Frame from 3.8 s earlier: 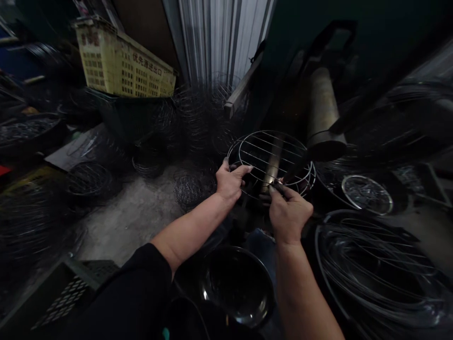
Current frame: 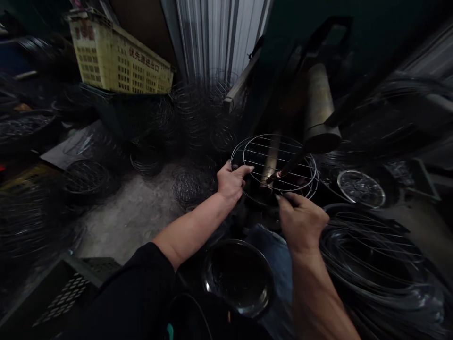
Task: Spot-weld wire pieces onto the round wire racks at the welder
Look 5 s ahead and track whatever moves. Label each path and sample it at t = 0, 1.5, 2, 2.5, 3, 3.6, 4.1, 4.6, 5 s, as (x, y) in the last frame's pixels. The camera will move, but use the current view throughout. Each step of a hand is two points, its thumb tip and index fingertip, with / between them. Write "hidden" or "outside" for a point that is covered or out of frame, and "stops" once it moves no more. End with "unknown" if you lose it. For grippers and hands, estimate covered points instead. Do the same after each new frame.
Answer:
round wire rack: (275, 168) (271, 160) (272, 162) (272, 163) (263, 166) (274, 172) (273, 172) (271, 162) (271, 159)
left hand: (254, 166)/(241, 166) (252, 158)/(240, 158) (252, 158)/(243, 161) (241, 140)/(231, 143) (240, 161)/(231, 162) (251, 168)/(235, 169) (250, 169)/(235, 169) (249, 166)/(237, 163) (251, 162)/(239, 159)
right hand: (281, 195)/(279, 194) (277, 184)/(277, 185) (279, 183)/(277, 186) (235, 261)/(232, 266) (226, 265)/(225, 262) (284, 269)/(285, 266) (285, 251)/(287, 247) (270, 186)/(269, 184) (273, 189)/(276, 189)

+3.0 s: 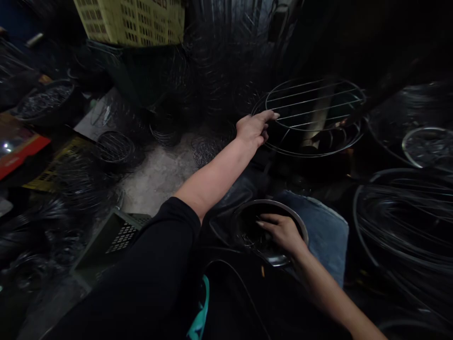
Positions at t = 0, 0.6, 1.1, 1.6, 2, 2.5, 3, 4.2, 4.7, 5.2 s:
round wire rack: (310, 116) (329, 120) (328, 120) (327, 106) (329, 101) (329, 102) (327, 104) (325, 116) (330, 113) (324, 105)
left hand: (279, 112)/(266, 116) (295, 118)/(273, 123) (294, 120)/(273, 123) (294, 114)/(277, 114) (299, 108)/(280, 108) (296, 107)/(281, 105) (297, 107)/(280, 104) (294, 114)/(273, 115) (306, 114)/(280, 114) (303, 108)/(277, 109)
right hand: (255, 222)/(253, 220) (323, 227)/(322, 225) (328, 210)/(327, 207) (320, 138)/(316, 139) (326, 141)/(326, 144) (329, 135)/(330, 137) (331, 134)/(331, 136) (327, 170)/(336, 172) (341, 147)/(346, 147) (329, 140)/(334, 143)

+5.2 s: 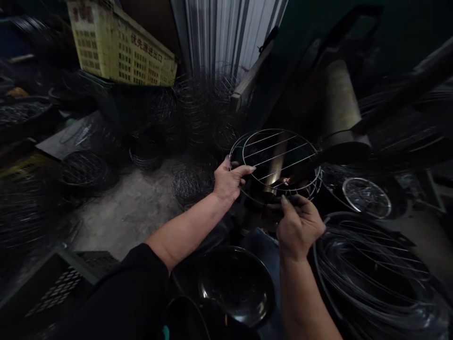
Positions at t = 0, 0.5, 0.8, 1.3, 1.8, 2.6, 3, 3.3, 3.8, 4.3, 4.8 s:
left hand: (259, 166)/(241, 162) (259, 164)/(243, 157) (261, 162)/(243, 156) (259, 161)/(239, 148) (255, 162)/(236, 150) unknown
right hand: (282, 195)/(286, 197) (281, 191)/(288, 193) (281, 189)/(288, 190) (282, 192)/(287, 191) (280, 195)/(284, 195) (281, 198)/(284, 196) (271, 191)/(268, 189) (278, 193)/(276, 193) (279, 194)/(278, 196) (280, 188)/(279, 191) (279, 193)/(280, 192)

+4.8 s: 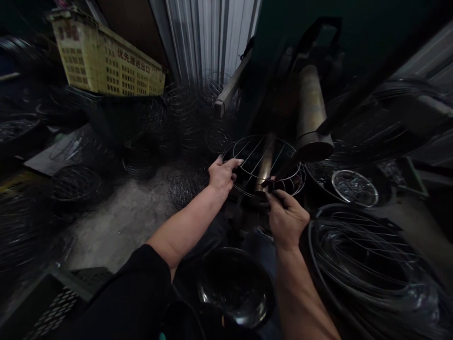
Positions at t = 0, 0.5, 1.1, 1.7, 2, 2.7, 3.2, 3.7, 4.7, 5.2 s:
round wire rack: (264, 168) (265, 167) (259, 171) (263, 176) (261, 177) (258, 170) (261, 167) (263, 163) (265, 166) (268, 166)
left hand: (242, 160)/(224, 153) (243, 158)/(234, 154) (236, 162)/(225, 157) (239, 173)/(224, 163) (239, 176)/(223, 173) (238, 172)/(224, 167) (240, 169)/(227, 166) (242, 164)/(229, 160) (241, 161)/(230, 151) (238, 150)/(233, 152)
right hand: (268, 192)/(270, 191) (270, 195)/(273, 194) (242, 284)/(233, 284) (241, 290)/(231, 289) (257, 260)/(259, 254) (264, 201)/(268, 198) (269, 195)/(272, 196) (270, 190)/(274, 191) (268, 193)/(272, 192) unknown

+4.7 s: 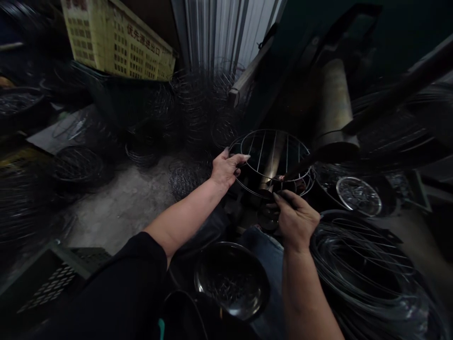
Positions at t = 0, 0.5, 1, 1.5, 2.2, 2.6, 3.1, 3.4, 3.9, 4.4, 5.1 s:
round wire rack: (273, 163) (276, 164) (268, 165) (259, 167) (266, 171) (270, 169) (271, 163) (273, 161) (272, 161) (271, 163) (271, 170)
left hand: (249, 155)/(237, 145) (247, 144)/(241, 146) unknown

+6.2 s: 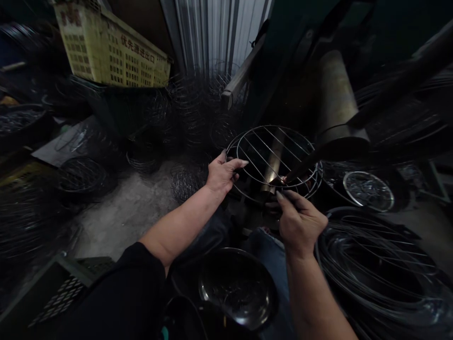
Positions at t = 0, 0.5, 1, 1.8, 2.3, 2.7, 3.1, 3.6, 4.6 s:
round wire rack: (273, 163) (275, 163) (275, 165) (276, 166) (276, 166) (271, 171) (265, 177) (266, 179) (271, 164)
left hand: (248, 162)/(237, 154) (250, 158)/(239, 146) (250, 158)/(239, 147) (251, 157)/(241, 151) (254, 140)/(247, 139) unknown
right hand: (277, 192)/(279, 192) (280, 187)/(281, 187) (277, 194)/(282, 193) (277, 196)/(283, 194) (277, 196)/(284, 195) (299, 222)/(304, 215) (244, 296)/(239, 301) (281, 230)/(279, 223) (280, 188)/(283, 188)

